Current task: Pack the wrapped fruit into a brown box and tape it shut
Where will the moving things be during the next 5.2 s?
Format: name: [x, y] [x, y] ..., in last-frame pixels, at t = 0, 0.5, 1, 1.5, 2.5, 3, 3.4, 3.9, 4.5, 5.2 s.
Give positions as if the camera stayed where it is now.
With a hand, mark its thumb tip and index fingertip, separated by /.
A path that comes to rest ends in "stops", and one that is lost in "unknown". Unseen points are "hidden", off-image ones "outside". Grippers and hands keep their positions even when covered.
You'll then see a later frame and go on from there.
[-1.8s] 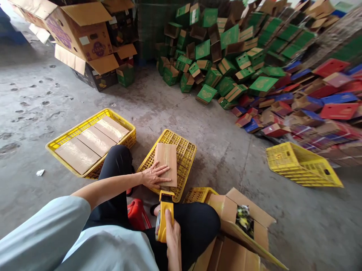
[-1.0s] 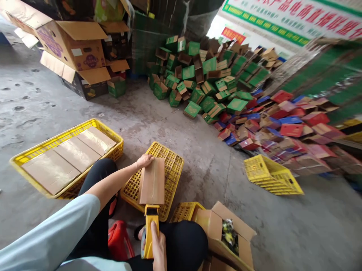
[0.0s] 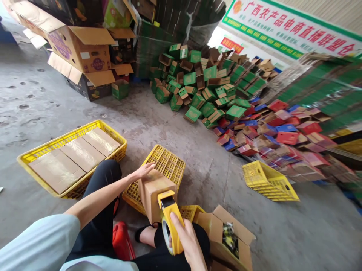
small brown cardboard box: [155, 193] [154, 190] [154, 183] [155, 183] [153, 178] stops
yellow tape dispenser: [171, 223] [170, 205] [170, 206] [172, 211] [172, 199] [173, 203] [172, 203] [179, 215] [179, 216] [170, 209]
right hand: [171, 210]/[169, 225] [170, 191]/[168, 205] [170, 195]/[167, 207] [173, 200]/[170, 212] [170, 190]/[171, 200] [171, 194]/[174, 204] [171, 194]/[172, 205] [178, 205]/[179, 215] [180, 210]/[179, 218] [168, 200]/[170, 211]

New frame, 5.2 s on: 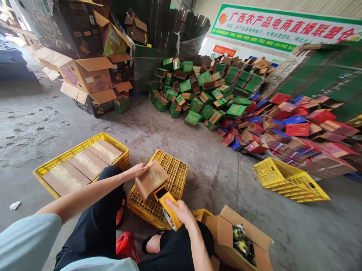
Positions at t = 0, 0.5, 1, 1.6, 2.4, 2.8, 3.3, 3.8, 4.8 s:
small brown cardboard box: [151, 180] [158, 202] [154, 205] [157, 207] [157, 206] [158, 207] [154, 199] [155, 197] [157, 198]
yellow tape dispenser: [169, 209] [174, 216] [160, 206] [160, 205] [164, 211] [164, 211] [160, 202] [163, 206] [169, 214]
left hand: [154, 165]/[151, 166] [147, 172]/[153, 186] [145, 173]/[146, 178] [145, 212]/[152, 189] [146, 212]/[152, 188] [150, 218]/[157, 193] [147, 204]/[155, 182] [148, 204]/[155, 182] [149, 210]/[158, 188]
right hand: [166, 199]/[169, 210] [170, 208]/[176, 219] [157, 198]/[159, 208] [157, 196]/[158, 207] [161, 203]/[163, 214] [161, 202]/[163, 215] [158, 191]/[160, 201] unknown

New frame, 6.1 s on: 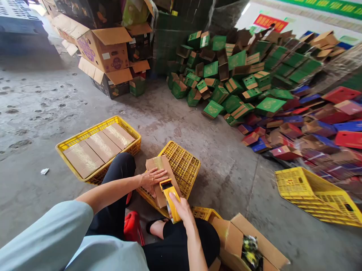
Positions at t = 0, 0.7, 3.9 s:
yellow tape dispenser: [171, 200] [173, 213] hidden
left hand: [156, 197]/[168, 179] [157, 208]/[172, 189] [161, 174]/[163, 162]
right hand: [171, 192]/[170, 205] [173, 203]/[171, 216] unknown

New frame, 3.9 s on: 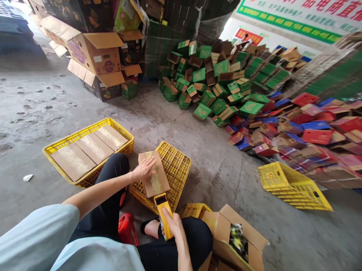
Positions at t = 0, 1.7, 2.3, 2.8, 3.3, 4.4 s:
small brown cardboard box: [154, 174] [160, 194] [158, 191] [157, 191] [158, 192] [158, 181]
yellow tape dispenser: hidden [179, 218] [177, 206] [175, 203] [176, 207] [186, 217]
left hand: [154, 172]/[156, 161] [158, 166]/[157, 172] [165, 199]/[173, 173] [163, 200]/[173, 171] [163, 203]/[174, 173] [152, 195]/[168, 170]

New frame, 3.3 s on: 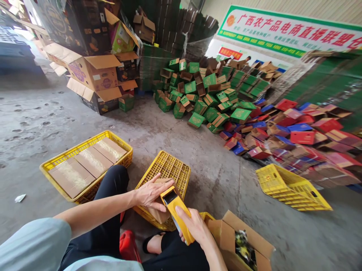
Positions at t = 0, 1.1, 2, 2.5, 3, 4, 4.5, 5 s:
small brown cardboard box: [159, 201] [159, 190] [160, 191] [159, 193] [159, 194] [158, 191] [156, 193] [158, 200]
yellow tape dispenser: [178, 215] [188, 224] [189, 226] [189, 227] [186, 227] [179, 226] [177, 224] [170, 205]
left hand: [165, 212]/[173, 181] [153, 205]/[167, 178] [155, 210]/[169, 188] [155, 217]/[172, 196] [157, 218]/[174, 198] [164, 198]/[168, 181] [160, 175]/[158, 177] [154, 172]/[156, 174]
right hand: [175, 204]/[178, 218] [184, 211]/[188, 224] [185, 211]/[189, 225] [185, 214]/[189, 227] [184, 215]/[187, 229] [178, 215]/[180, 229] [175, 216]/[178, 227] [168, 196]/[168, 207]

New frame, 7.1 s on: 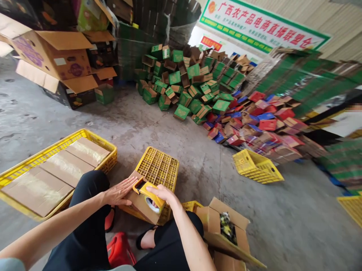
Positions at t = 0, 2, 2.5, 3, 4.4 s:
small brown cardboard box: [144, 198] [147, 203] [149, 199] [149, 199] [150, 185]
yellow tape dispenser: [149, 195] [169, 214] [168, 214] [167, 214] [164, 207]
left hand: [132, 204]/[140, 181] [140, 215]/[152, 194] [145, 211]/[157, 197] [146, 213]/[157, 195] [146, 202]/[156, 186]
right hand: [148, 187]/[150, 197] [167, 209]/[169, 218] unknown

